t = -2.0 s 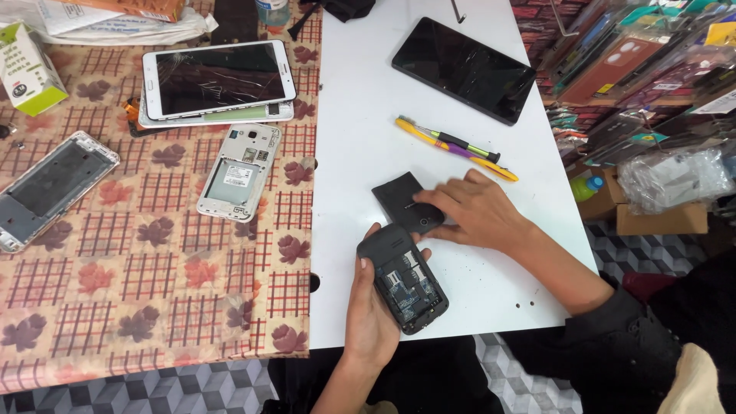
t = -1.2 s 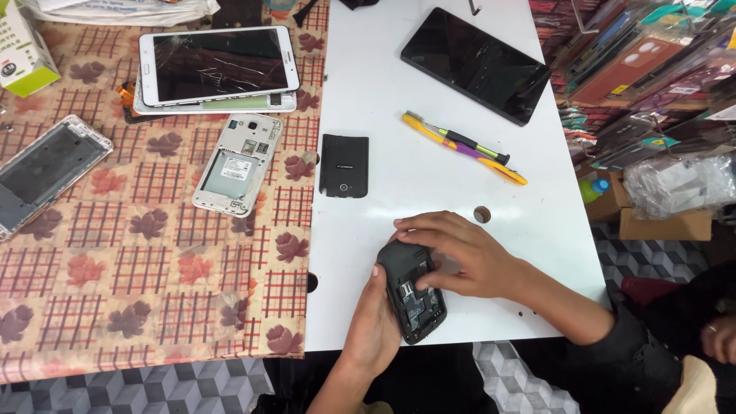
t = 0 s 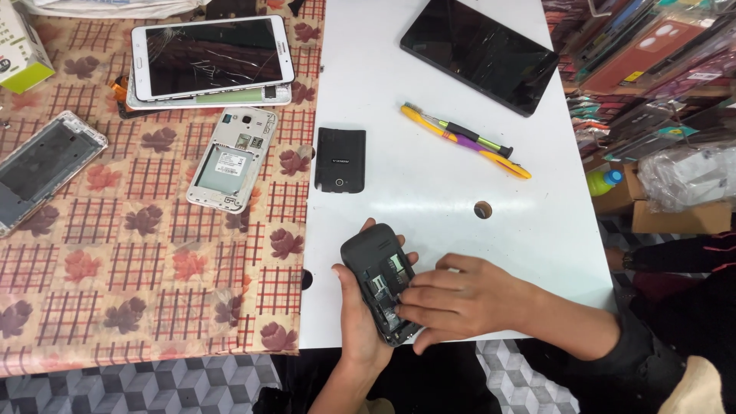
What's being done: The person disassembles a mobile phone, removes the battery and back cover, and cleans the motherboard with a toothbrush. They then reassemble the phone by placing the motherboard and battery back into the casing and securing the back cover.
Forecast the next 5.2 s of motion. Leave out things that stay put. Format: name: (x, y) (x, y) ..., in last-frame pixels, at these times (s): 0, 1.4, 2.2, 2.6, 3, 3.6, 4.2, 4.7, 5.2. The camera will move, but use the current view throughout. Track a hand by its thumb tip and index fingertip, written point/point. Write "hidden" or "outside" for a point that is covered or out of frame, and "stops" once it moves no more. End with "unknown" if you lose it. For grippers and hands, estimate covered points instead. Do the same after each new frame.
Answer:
black phone inner frame: (383, 283) (445, 248) (427, 189) (427, 189) (427, 189) (427, 189) (427, 179) (420, 191) (410, 156)
blue phone motherboard: (388, 291) (392, 293) (413, 303) (425, 314) (429, 279) (421, 293) (422, 290) (423, 283) (419, 236)
black phone front housing with display: (382, 286) (391, 294) (410, 304) (414, 300) (331, 283) (252, 264) (267, 255) stops
yellow and purple toothbrush: (465, 141) (465, 141) (465, 141) (465, 141) (465, 141) (465, 141) (465, 141) (462, 154) (487, 146)
left hand: (331, 266)/(372, 226) (344, 273)/(382, 229) (380, 275)/(421, 244) (395, 281)/(438, 253) (325, 275)/(306, 237) (249, 256)/(183, 230) (373, 294)/(332, 235) (437, 352)/(406, 258) (439, 287)/(401, 215)
right hand: (414, 349)/(403, 307) (440, 308)/(451, 294) (419, 297)/(411, 255) (433, 270)/(440, 270) (435, 243)/(433, 233) (422, 251)/(414, 244) (458, 194)/(446, 182) (476, 166)/(473, 153) (504, 157)/(494, 146)

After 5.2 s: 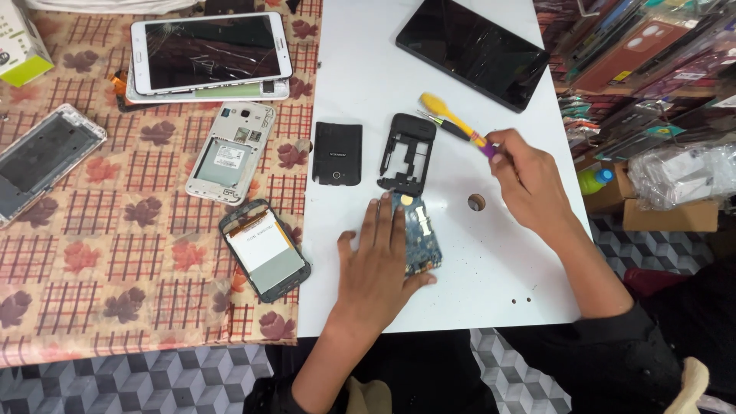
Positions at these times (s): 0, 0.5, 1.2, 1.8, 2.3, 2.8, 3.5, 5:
blue phone motherboard: (416, 233) (405, 269) stops
yellow and purple toothbrush: (483, 144) (470, 253) (454, 264) (462, 251) (457, 237) (459, 243) (480, 285) (492, 297)
left hand: (437, 283)/(399, 213) (417, 327)/(380, 224) (422, 326)/(378, 223) (423, 324)/(382, 226) (421, 324)/(381, 225) (421, 323)/(379, 221) (423, 321)/(383, 227) (416, 337)/(393, 240)
right hand: (499, 155)/(490, 144) (471, 266)/(468, 239) (458, 280)/(459, 252) (465, 266)/(470, 237) (461, 252)/(460, 224) (461, 260)/(466, 230) (480, 303)/(477, 271) (495, 315)/(492, 284)

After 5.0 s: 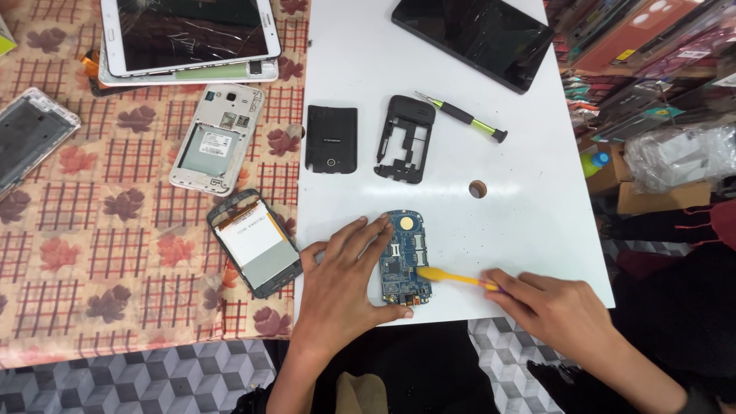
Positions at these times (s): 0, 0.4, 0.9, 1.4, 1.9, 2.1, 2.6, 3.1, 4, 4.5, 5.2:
blue phone motherboard: (405, 258) (406, 258) (405, 261) (406, 262) (407, 262) (408, 263) (407, 261) (406, 262) (406, 261) (425, 246) (425, 249)
yellow and purple toothbrush: (490, 285) (454, 291) (445, 272) (453, 259) (463, 248) (463, 255) (471, 287) (459, 289) (448, 290) (501, 283) (477, 166)
left hand: (412, 327)/(387, 228) (411, 326)/(386, 228) (414, 334)/(361, 205) (414, 335)/(364, 207) (416, 337)/(365, 208) (416, 336)/(365, 208) (416, 334)/(367, 207) (414, 334)/(370, 209) (410, 333)/(371, 211) (412, 321)/(376, 211) (415, 310)/(403, 243)
right hand: (492, 303)/(489, 271) (460, 304)/(452, 271) (454, 286)/(446, 258) (463, 273)/(450, 249) (465, 263)/(463, 243) (465, 265)/(463, 244) (476, 303)/(468, 278) (467, 303)/(452, 275) (460, 306)/(443, 281) (507, 302)/(493, 272) (495, 185)/(491, 156)

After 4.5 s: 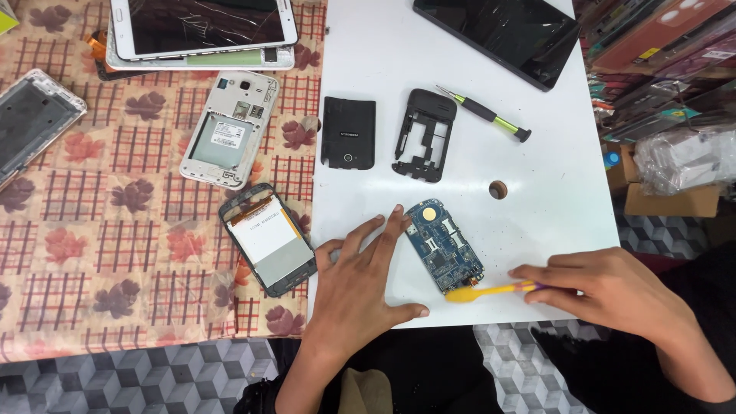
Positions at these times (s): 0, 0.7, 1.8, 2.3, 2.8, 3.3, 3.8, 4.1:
blue phone motherboard: (443, 246) (443, 248) (432, 247) (412, 231) (427, 231) (404, 240) (400, 247) (399, 244)
black phone front housing with display: (268, 239) (268, 239) (271, 235) (362, 264) (403, 252) stops
yellow and purple toothbrush: (523, 286) (505, 167) (533, 186) stops
left hand: (426, 322)/(394, 208) (431, 311)/(420, 242) (358, 263)/(318, 227) (423, 319)/(390, 267) (419, 303)/(382, 239) (413, 305)/(378, 230) (410, 305)/(385, 240) (409, 303)/(396, 262)
right hand: (524, 306)/(509, 273) (516, 185)/(512, 155) (471, 314)/(405, 205) (445, 271)/(419, 234) (432, 266)/(433, 255) (419, 292)/(408, 278) (425, 314)/(408, 294) (426, 289)/(424, 281)

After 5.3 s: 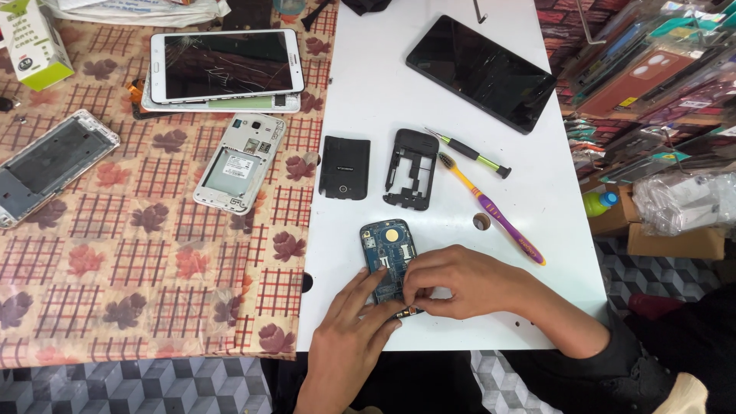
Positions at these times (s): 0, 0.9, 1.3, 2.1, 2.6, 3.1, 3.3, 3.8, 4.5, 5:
black phone inner frame: (411, 169) (411, 169) (412, 165) (417, 189) (396, 255) (397, 254) (396, 254) (400, 260) (409, 267) (412, 265)
blue phone motherboard: (391, 266) (403, 265) (404, 267) (409, 267) (398, 265) (398, 264) (397, 264) (402, 271) (409, 277) (409, 275)
black phone front housing with display: (391, 268) (403, 268) (403, 269) (409, 269) (396, 260) (397, 259) (396, 259) (401, 264) (408, 269) (407, 269)
left hand: (398, 323)/(398, 305) (399, 318)/(395, 302) (393, 323)/(407, 307) (398, 319)/(395, 300) (393, 311)/(366, 270) (396, 314)/(380, 279) (395, 314)/(380, 281) (396, 316)/(384, 288) (398, 322)/(386, 295) (399, 317)/(393, 290)
right hand: (418, 307)/(415, 302) (425, 315)/(418, 312) (418, 237)/(413, 205) (429, 236)/(423, 216) (421, 305)/(405, 293) (420, 309)/(403, 294) (417, 311)/(404, 296) (409, 255)/(414, 212) (411, 253)/(414, 226) (419, 254)/(424, 200)

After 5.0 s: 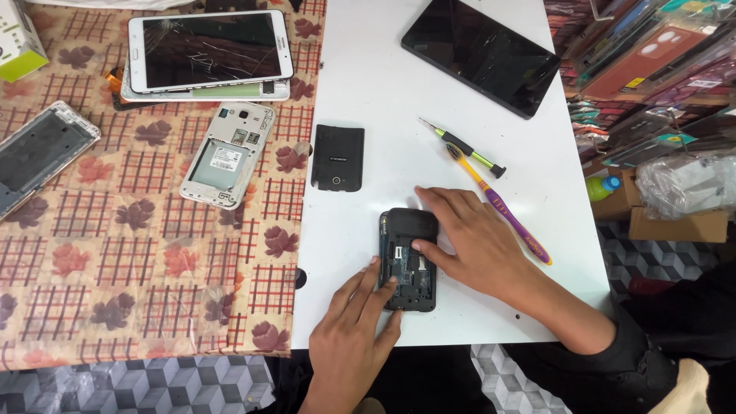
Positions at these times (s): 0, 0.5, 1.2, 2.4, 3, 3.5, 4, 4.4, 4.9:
black phone inner frame: (411, 259) (409, 261) (407, 263) (411, 280) (409, 279) (414, 266) (415, 262) (413, 263) (401, 269)
blue phone motherboard: (407, 268) (408, 270) (406, 272) (402, 289) (403, 288) (409, 276) (393, 275) (392, 273) (386, 274)
black phone front housing with display: (405, 262) (408, 263) (406, 265) (398, 285) (401, 283) (406, 273) (389, 272) (389, 269) (383, 269)
left hand: (397, 310)/(390, 283) (404, 317)/(387, 289) (411, 321)/(390, 293) (395, 310)/(372, 273) (396, 311)/(376, 278) (411, 331)/(367, 259) (397, 312)/(358, 258) (383, 308)/(356, 251) (367, 310)/(345, 247)
right hand: (417, 246)/(422, 190) (415, 246)/(409, 209) (410, 250)/(411, 210) (421, 276)/(420, 226) (422, 270)/(409, 239) (432, 239)/(425, 212) (434, 231)/(424, 202) (432, 229)/(434, 209) (411, 253)/(414, 209)

